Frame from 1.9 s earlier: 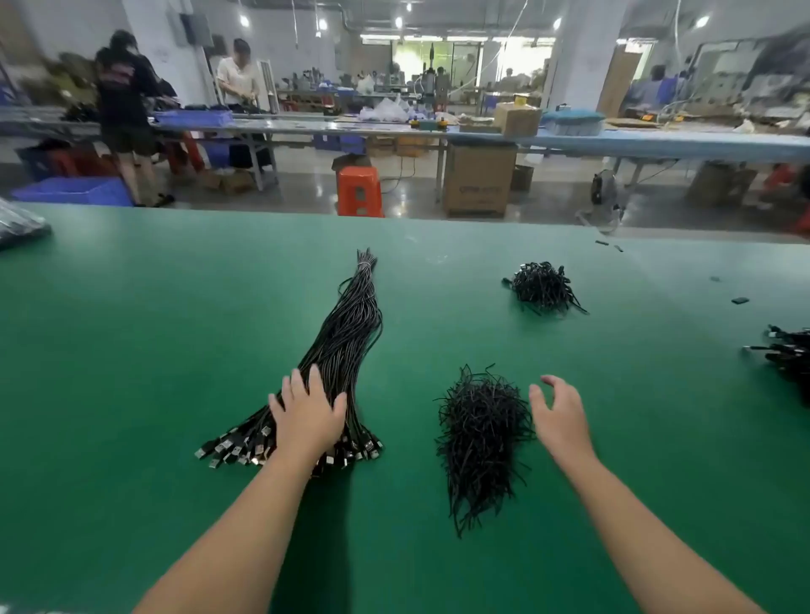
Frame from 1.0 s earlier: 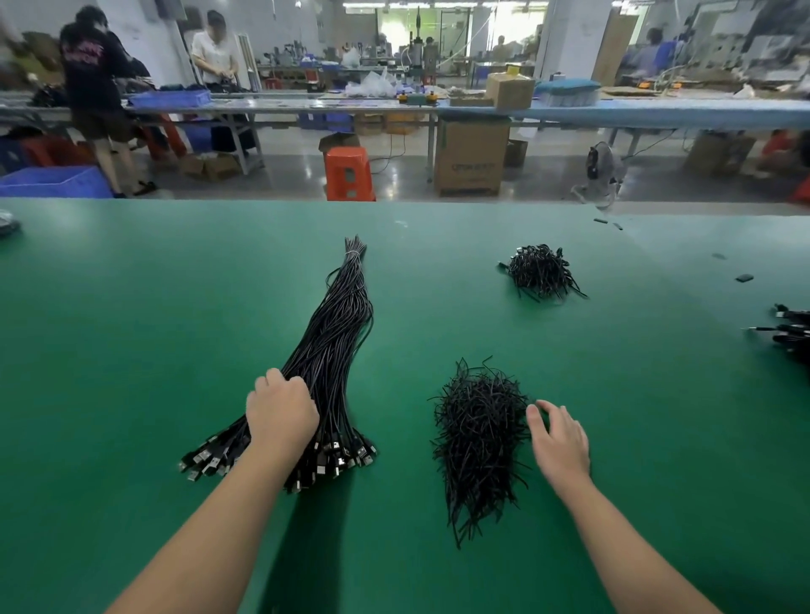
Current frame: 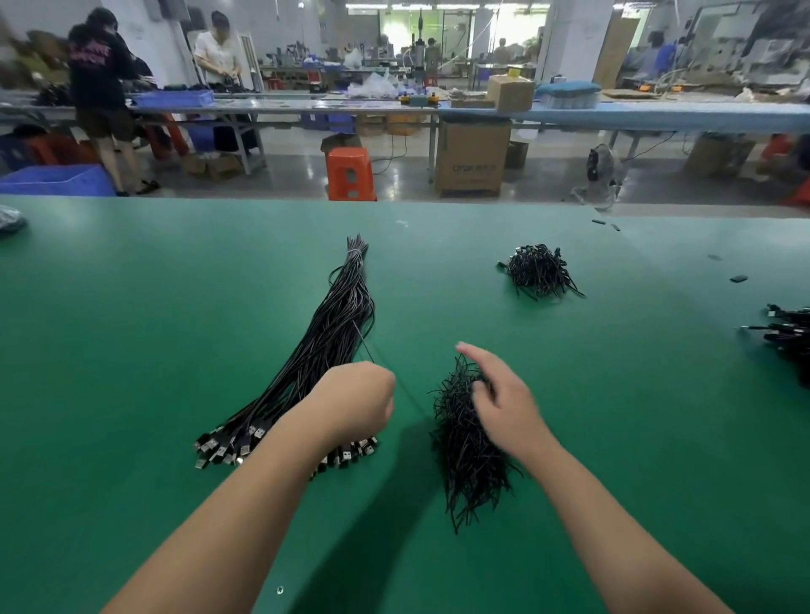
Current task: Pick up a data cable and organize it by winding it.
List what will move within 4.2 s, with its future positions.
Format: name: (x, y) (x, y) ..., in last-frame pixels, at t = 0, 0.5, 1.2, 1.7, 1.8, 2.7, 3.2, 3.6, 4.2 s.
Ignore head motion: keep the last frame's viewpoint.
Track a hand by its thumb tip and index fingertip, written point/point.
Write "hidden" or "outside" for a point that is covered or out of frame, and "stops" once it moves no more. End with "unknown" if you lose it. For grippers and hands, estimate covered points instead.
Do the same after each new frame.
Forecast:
black USB data cable: (371, 358) (415, 361) (388, 363) (363, 393) (366, 411) (362, 389) (379, 376) (362, 375) (379, 362)
left hand: (383, 389)/(373, 396) (387, 357)/(395, 367) (392, 345)/(423, 359) (343, 313)/(378, 319) (362, 336)/(389, 362) (338, 319)/(354, 327) (370, 374)/(386, 392) (346, 329)/(376, 338) (379, 365)/(389, 396)
right hand: (477, 386)/(457, 347) (431, 357)/(393, 389) (400, 365)/(393, 394) (386, 395)/(397, 428) (396, 398)/(412, 428) (392, 394)/(400, 424) (393, 367)/(395, 395) (376, 376)/(380, 408) (402, 345)/(397, 372)

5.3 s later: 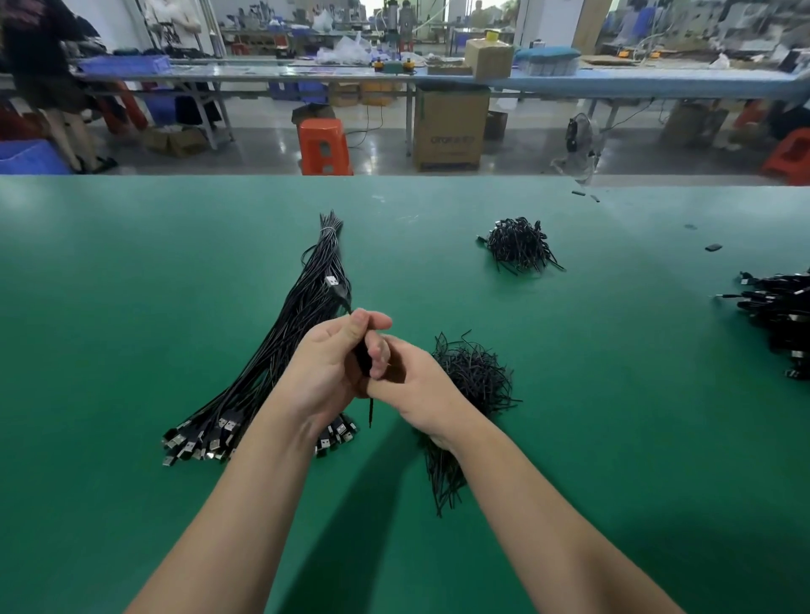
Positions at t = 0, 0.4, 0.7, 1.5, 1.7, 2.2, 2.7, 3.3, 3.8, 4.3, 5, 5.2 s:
black USB data cable: (363, 356) (381, 372) (386, 358) (431, 332) (476, 311) (469, 324) (459, 329) (417, 349) (427, 348) (423, 362) (418, 370) (413, 370)
black twist tie: hidden hidden hidden hidden hidden (415, 372) (387, 363) (400, 357) hidden hidden hidden hidden
left hand: (366, 311)/(387, 329) (392, 347)/(409, 369) (400, 350)/(369, 362) (395, 341)/(397, 343) (389, 391)/(394, 390) (409, 369)/(404, 370) (372, 360)/(371, 368) (401, 348)/(399, 362) (407, 360)/(420, 363) (416, 346)/(421, 352) (415, 357)/(413, 360) (408, 341)/(403, 365)
right hand: (362, 383)/(354, 350) (365, 389)/(374, 375) (404, 378)/(389, 370) (432, 338)/(431, 362) (477, 318)/(464, 339) (471, 331)/(468, 358) (459, 336)/(468, 362) (414, 357)/(401, 341) (422, 355)/(428, 373) (414, 367)/(427, 378) (421, 376)/(435, 392) (421, 375)/(437, 391)

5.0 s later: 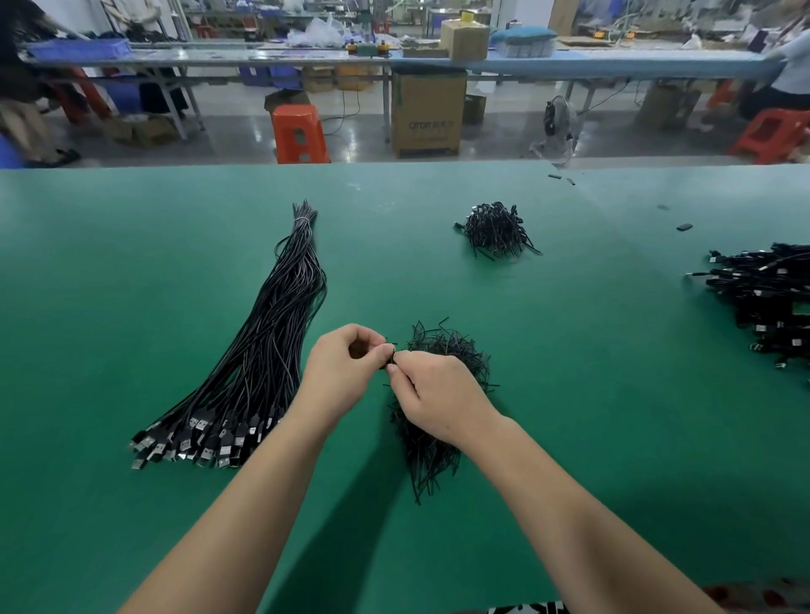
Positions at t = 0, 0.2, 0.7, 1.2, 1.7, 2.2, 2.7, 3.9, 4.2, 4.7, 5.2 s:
black USB data cable: (390, 360) (384, 360) (384, 363) (382, 369) (374, 357) (393, 365) (378, 345) (387, 367) (378, 366) (390, 368) (384, 336)
left hand: (387, 347)/(385, 349) (379, 331)/(375, 356) (375, 355)/(380, 358) (365, 360)/(365, 360) (359, 355)/(361, 364) (362, 360)/(369, 365) (362, 340)/(359, 348) (348, 365)/(366, 362) (350, 355)/(357, 361) (369, 360)/(385, 342) (370, 344)/(371, 339)
right hand: (393, 366)/(407, 381) (393, 364)/(409, 380) (385, 366)/(392, 374) (371, 370)/(386, 360) (370, 355)/(361, 345) (382, 340)/(378, 343) (376, 333)/(374, 338) (376, 341)/(374, 352) (368, 340)/(370, 349) (383, 346)/(382, 351) (364, 341)/(379, 360)

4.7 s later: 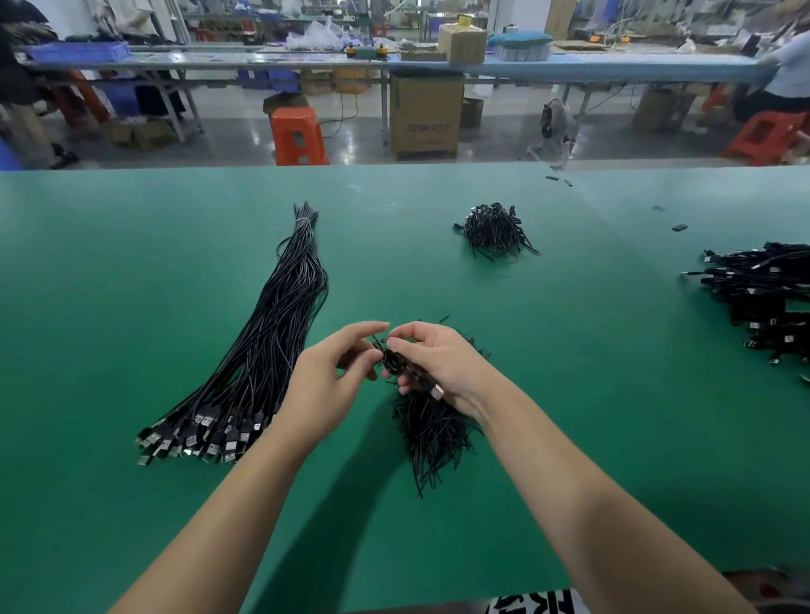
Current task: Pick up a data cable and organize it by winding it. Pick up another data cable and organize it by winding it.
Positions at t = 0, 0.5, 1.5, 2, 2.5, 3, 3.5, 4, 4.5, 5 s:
black USB data cable: (395, 361) (388, 330) (547, 351) (549, 335) (557, 345) stops
black USB data cable: hidden hidden hidden hidden hidden (327, 410) (326, 398) (364, 379) (376, 323) (356, 426)
left hand: (373, 355)/(389, 337) (374, 340)/(375, 335) (307, 382)/(293, 364) (303, 380)/(294, 364) (303, 378)/(296, 366) (303, 377)/(298, 367) (308, 382)/(312, 355) (356, 399)/(336, 428) (294, 391)/(278, 417) (376, 331)/(389, 350)
right hand: (387, 341)/(385, 346) (369, 336)/(383, 355) (538, 336)/(553, 345) (541, 337)/(569, 350) (429, 292)/(433, 301) (325, 418)/(336, 399) (340, 402)/(342, 407) (405, 316)/(391, 333) (519, 216)/(499, 227) (355, 300)/(344, 316)

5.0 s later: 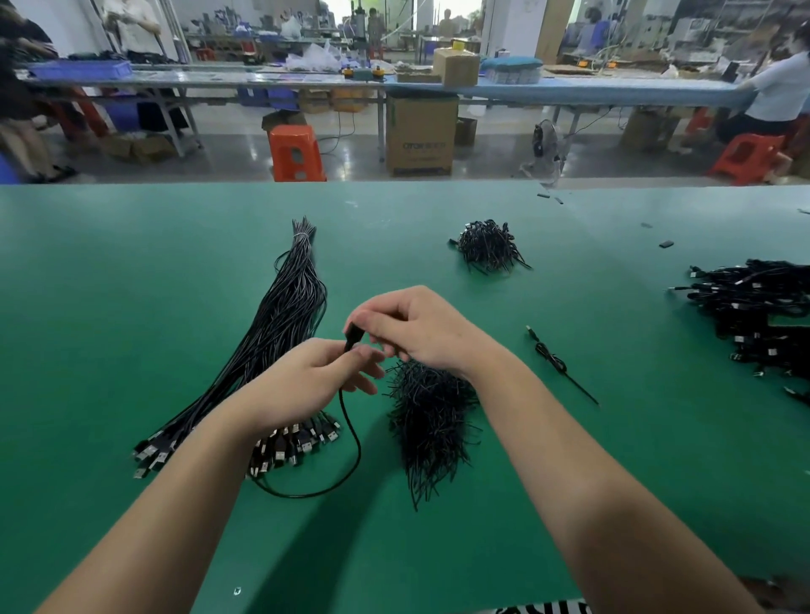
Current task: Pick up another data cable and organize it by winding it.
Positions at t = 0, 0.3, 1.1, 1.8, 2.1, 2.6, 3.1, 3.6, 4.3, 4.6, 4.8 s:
black USB data cable: (354, 437) (361, 449) (322, 350) (353, 349) (321, 352) (357, 358) (345, 343) (356, 338) (331, 330) (340, 344) (350, 344)
left hand: (374, 344)/(386, 362) (365, 366)/(396, 389) (263, 255)/(281, 254) (341, 328)/(366, 332) (284, 275)/(312, 276) (349, 354)/(344, 379) (325, 293)/(346, 295) (354, 343)/(364, 363) (321, 284)/(346, 292) (340, 294)/(358, 309) (357, 307)/(380, 324)
right hand: (355, 313)/(344, 329) (357, 321)/(352, 343) (343, 359)/(361, 388) (361, 343)/(366, 370) (354, 368)/(366, 392) (363, 353)/(371, 378) (368, 367)/(379, 392) (377, 335)/(379, 356) (358, 365)/(359, 390) (332, 372)/(334, 346) (338, 376)/(343, 356)

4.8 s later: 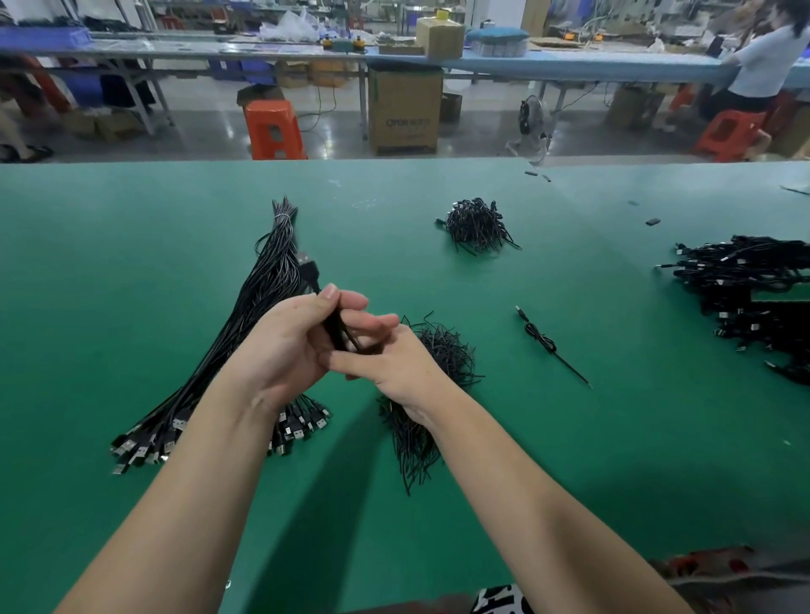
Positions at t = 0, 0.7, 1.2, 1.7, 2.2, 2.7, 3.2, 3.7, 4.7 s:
black USB data cable: (337, 329) (362, 338) (352, 332) (349, 327) (409, 310) (406, 316) (397, 320) (374, 326) (370, 329)
left hand: (343, 290)/(367, 308) (350, 311)/(350, 354) (371, 336)/(353, 342) (361, 329)/(346, 337) (332, 351)/(340, 327) (335, 345)/(341, 345) (319, 348)/(324, 349) (343, 337)/(354, 337) (366, 343)/(382, 336)
right hand: (325, 363)/(329, 342) (352, 357)/(358, 345) (360, 356)/(358, 356) (357, 344)/(346, 354) (413, 319)/(408, 343) (410, 324)/(405, 348) (403, 329)/(397, 353) (377, 336)/(375, 357) (380, 336)/(360, 333)

